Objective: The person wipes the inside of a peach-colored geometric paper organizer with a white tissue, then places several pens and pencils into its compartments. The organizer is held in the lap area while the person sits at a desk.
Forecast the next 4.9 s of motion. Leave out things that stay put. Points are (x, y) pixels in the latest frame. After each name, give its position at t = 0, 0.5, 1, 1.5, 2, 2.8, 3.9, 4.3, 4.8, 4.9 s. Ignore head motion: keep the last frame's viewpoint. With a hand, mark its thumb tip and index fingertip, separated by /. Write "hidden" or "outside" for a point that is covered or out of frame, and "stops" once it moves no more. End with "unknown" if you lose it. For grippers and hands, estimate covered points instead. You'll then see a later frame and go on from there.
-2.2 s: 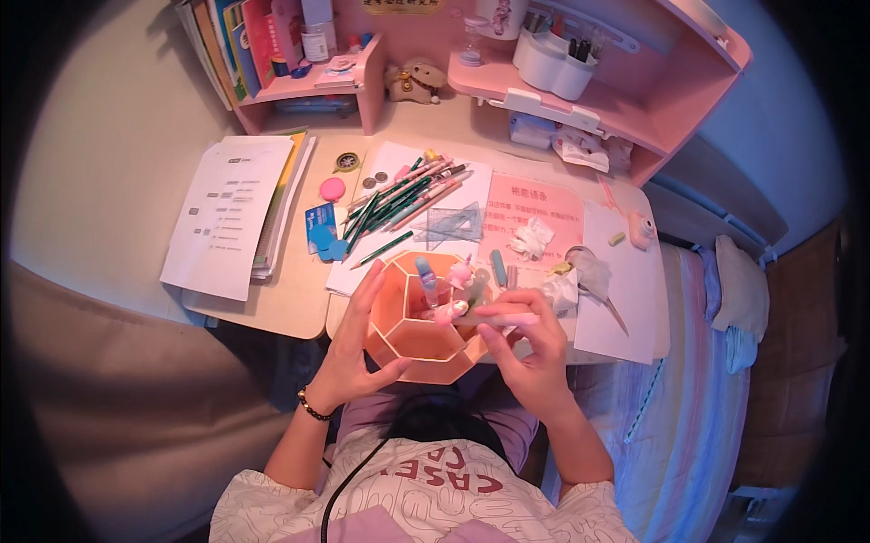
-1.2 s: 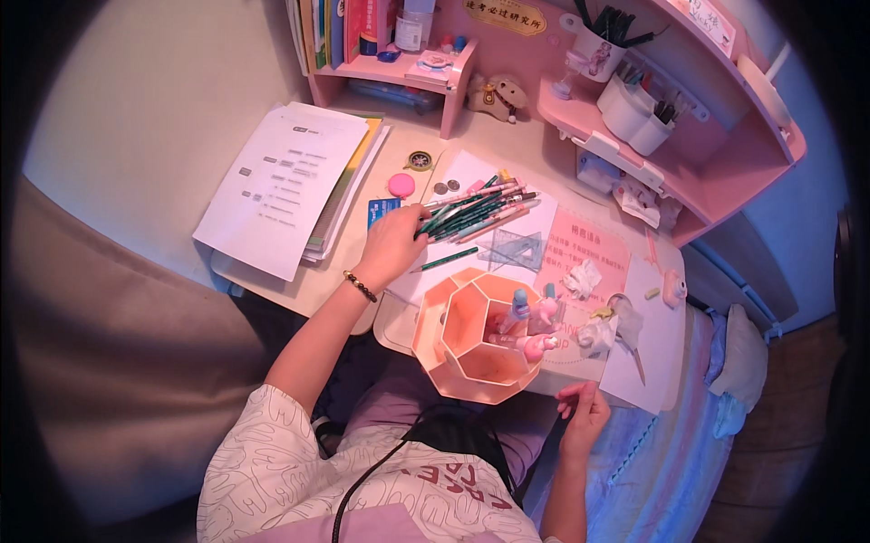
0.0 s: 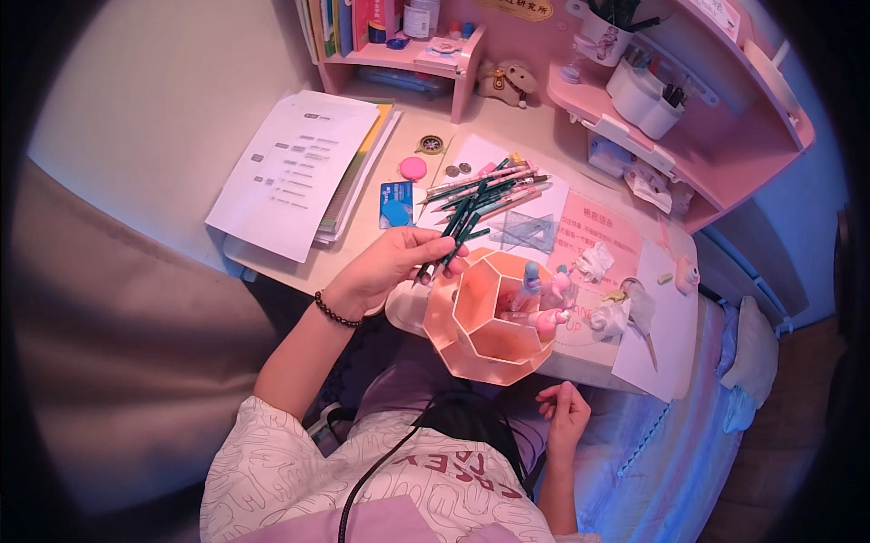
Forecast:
first bunch of green pencils: (455, 235) (424, 267) (475, 349) (512, 349) stops
second bunch of green pencils: (483, 195) (483, 195) (483, 195) (483, 195) (483, 195) (483, 195) (491, 190) (493, 192) (452, 311) (473, 348)
left hand: (449, 243)/(462, 253) (412, 283)/(414, 272) (416, 354)/(438, 328) (467, 367)/(481, 343) (478, 374)/(493, 347) (450, 216)/(452, 203) (460, 201)/(461, 194) (460, 197)/(461, 192) (374, 296)/(388, 278) (398, 333)/(406, 317)
right hand: (567, 382)/(543, 394) (570, 386)/(546, 397) (564, 389)/(543, 399) (549, 398)/(537, 405) (550, 396)/(539, 403) (558, 391)/(553, 383) (547, 392)/(537, 390) (547, 397)/(538, 396) (569, 390)/(559, 387) (575, 383)/(570, 376)

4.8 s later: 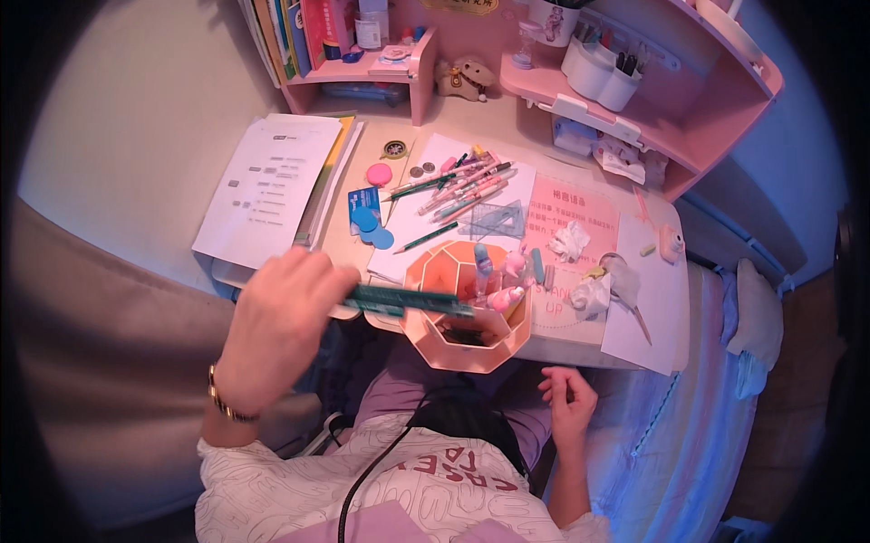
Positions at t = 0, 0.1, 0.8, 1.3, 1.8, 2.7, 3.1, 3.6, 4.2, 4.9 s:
peach geometric organizer: (466, 308) (466, 308) (467, 324) (451, 305) (442, 291) (455, 302) stops
second bunch of green pencils: (405, 300) (429, 333) (463, 333) (483, 332) stops
single green pencil: (427, 238) (427, 238) (427, 238) (429, 239) (455, 319) hidden hidden hidden hidden hidden
pair of green pencils: (419, 187) (419, 187) (419, 187) (419, 187) (419, 187) (440, 176) (452, 170) (483, 216) (558, 339) (529, 351)
left hand: (337, 295)/(347, 277) (362, 328)/(367, 311) (460, 307)/(463, 290) (409, 252)/(406, 244) (418, 372)/(431, 348) (417, 194)/(412, 187) (438, 189)/(429, 185) (381, 278)/(382, 256) (439, 304)/(448, 271) (450, 191)/(442, 185)
right hand: (556, 372)/(546, 371) (558, 364)/(553, 357) (487, 338)/(489, 319) (520, 333)/(524, 314) (473, 388)/(482, 342) (503, 342)/(516, 310) (539, 344)/(546, 319) (509, 365)/(517, 341) (542, 337)/(540, 321) (517, 336)/(513, 316)

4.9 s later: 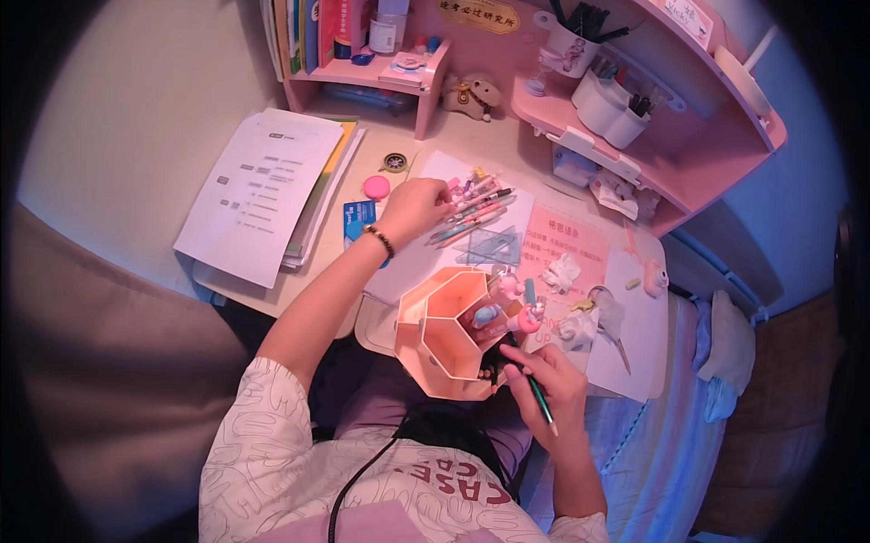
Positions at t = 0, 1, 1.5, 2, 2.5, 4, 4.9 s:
pair of green pencils: (533, 388) (504, 361) stops
pair of pale pink patterned pens: (454, 201) (361, 351) (452, 329) (457, 364) (471, 370) stops
bunch of pastel pens: (474, 213) (474, 213) (474, 213) (474, 213) (487, 206) (502, 208) (478, 276)
left hand: (450, 212)/(442, 204) (417, 346)/(417, 337) (448, 352)/(453, 338) (447, 351)/(458, 332) (460, 236)/(459, 221) (486, 205)/(484, 196) (488, 287)/(484, 284)
right hand: (515, 369)/(513, 350) (567, 368)/(575, 345) (553, 373)/(558, 351) (549, 374)/(553, 353) (549, 384)/(553, 364) (542, 399)/(545, 380) (534, 397)/(534, 381)

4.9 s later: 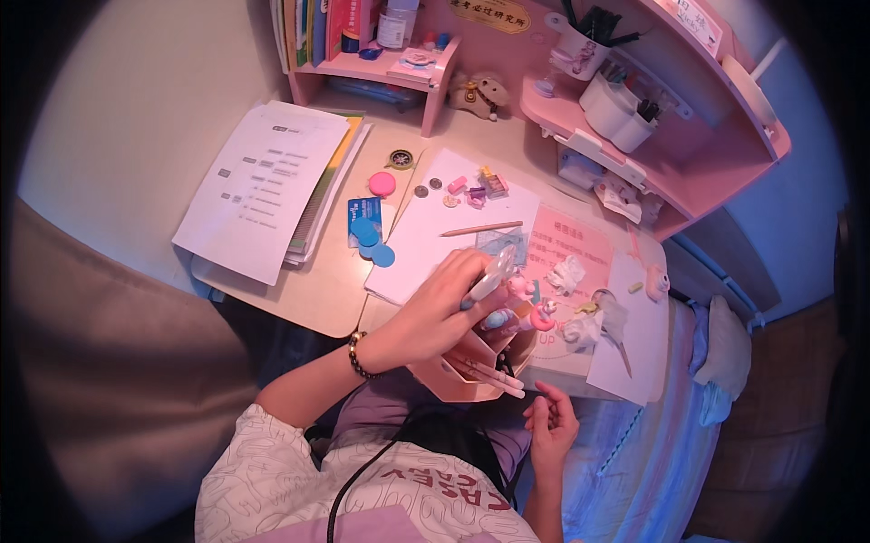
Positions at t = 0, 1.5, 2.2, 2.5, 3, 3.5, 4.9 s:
pair of pale pink patterned pens: (491, 377) (513, 373) (451, 360) stops
bunch of pastel pens: (489, 278) (442, 321) stops
single pink pencil: (481, 228) (597, 353) (534, 372) (530, 365) stops
left hand: (498, 289)/(493, 286) (505, 404)/(498, 379) (444, 354)/(429, 327) (438, 359)/(426, 331) (442, 371)/(419, 333) (442, 377)/(409, 334) (401, 350)/(376, 307)
right hand: (538, 400)/(537, 384) (619, 360)/(626, 350) (518, 383)/(527, 369) (510, 379)/(517, 365) (526, 378)/(546, 352) (567, 352)/(567, 337) (512, 264)/(513, 227)

